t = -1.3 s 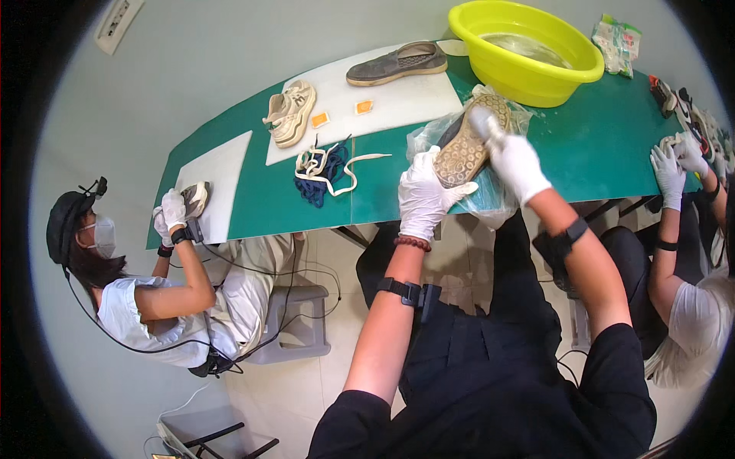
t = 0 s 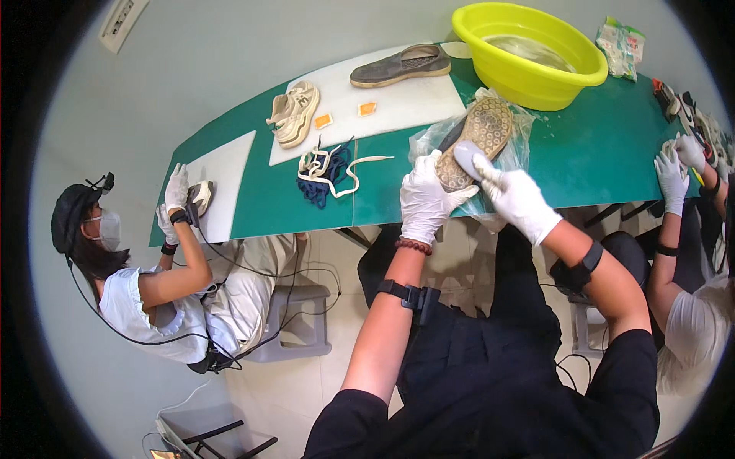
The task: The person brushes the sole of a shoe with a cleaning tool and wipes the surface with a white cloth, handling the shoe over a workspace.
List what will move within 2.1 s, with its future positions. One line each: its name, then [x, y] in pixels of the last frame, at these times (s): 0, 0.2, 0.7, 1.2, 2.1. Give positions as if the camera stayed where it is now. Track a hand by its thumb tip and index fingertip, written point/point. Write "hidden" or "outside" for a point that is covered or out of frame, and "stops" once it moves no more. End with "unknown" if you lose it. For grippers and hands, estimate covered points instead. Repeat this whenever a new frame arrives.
white scrubbing brush: [471, 160] [513, 113] [459, 141] [494, 115] [532, 125]
right hand: [481, 177]/[477, 163] [509, 125]/[508, 129] [473, 157]/[473, 155] [497, 124]/[497, 112] [537, 137]/[535, 119]

